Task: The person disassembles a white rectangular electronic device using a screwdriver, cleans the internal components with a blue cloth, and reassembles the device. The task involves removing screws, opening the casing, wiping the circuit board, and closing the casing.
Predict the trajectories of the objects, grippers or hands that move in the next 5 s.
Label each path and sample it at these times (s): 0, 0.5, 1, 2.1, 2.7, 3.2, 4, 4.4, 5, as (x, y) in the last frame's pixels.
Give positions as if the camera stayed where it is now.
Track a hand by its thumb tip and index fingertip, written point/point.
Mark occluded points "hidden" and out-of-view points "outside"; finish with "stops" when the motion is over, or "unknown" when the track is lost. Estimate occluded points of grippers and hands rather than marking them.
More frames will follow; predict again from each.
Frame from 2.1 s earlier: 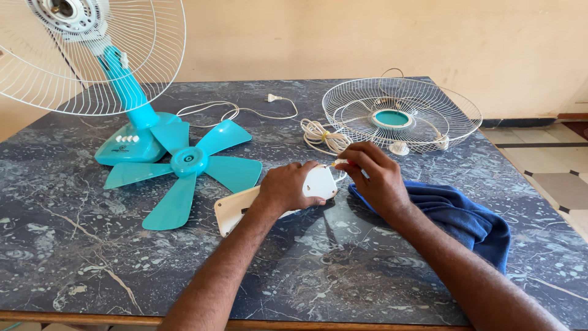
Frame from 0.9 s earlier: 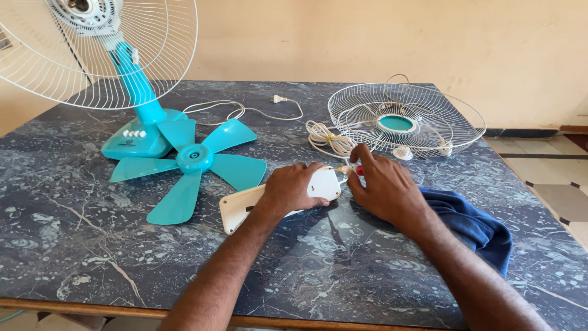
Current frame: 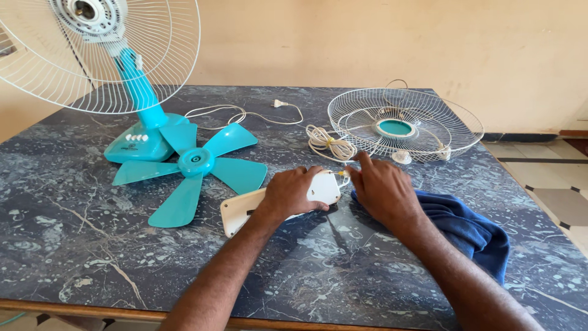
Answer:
yellow screwdriver with red cap: (349, 172) (356, 169) (350, 172) (303, 189) (299, 189) (298, 188) (295, 193) (297, 186) (299, 191)
left hand: (328, 214)/(319, 168) (314, 198)/(318, 166) (286, 208)/(295, 174) (298, 209)/(302, 174) stops
right hand: (349, 172)/(361, 165) (357, 163)/(369, 168) (358, 171)/(365, 167) (311, 199)/(306, 186) (320, 198)/(301, 189) (316, 200)/(299, 191) (294, 196)/(308, 186) (294, 192)/(310, 180) (298, 195)/(316, 190)

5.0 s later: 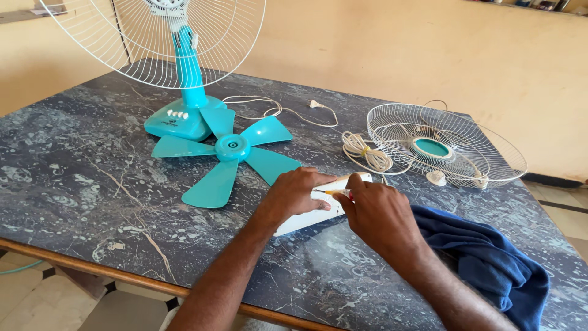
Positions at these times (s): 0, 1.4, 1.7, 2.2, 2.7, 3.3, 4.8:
white rectangular power strip: (320, 203) (320, 200) (318, 200) (320, 199) (325, 198) (325, 195) (329, 195)
yellow screwdriver with red cap: (340, 193) (342, 201) (335, 204) (343, 196) (341, 195) (300, 200) (291, 184)
left hand: (328, 213)/(336, 178) (330, 211)/(319, 185) (329, 211)/(318, 186) (322, 212)/(319, 180) (291, 215)/(297, 180) (293, 208)/(299, 178) (295, 207)/(296, 180)
right hand: (338, 197)/(356, 195) (341, 200)/(355, 207) (336, 211)/(348, 207) (339, 197)/(351, 192) (339, 201)/(344, 188) (306, 209)/(306, 198) (291, 191)/(296, 177)

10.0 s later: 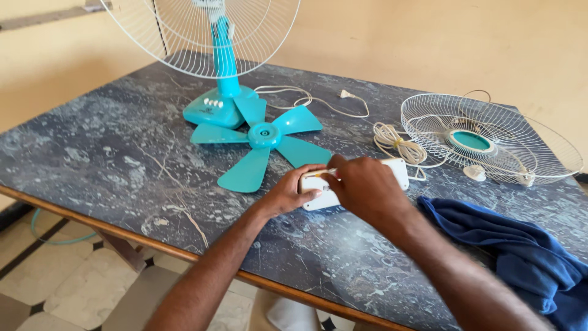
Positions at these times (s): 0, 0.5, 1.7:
yellow screwdriver with red cap: (326, 172) (333, 203) (330, 207)
right hand: (325, 174)/(335, 167) (335, 210)/(337, 198) (337, 218)/(326, 208)

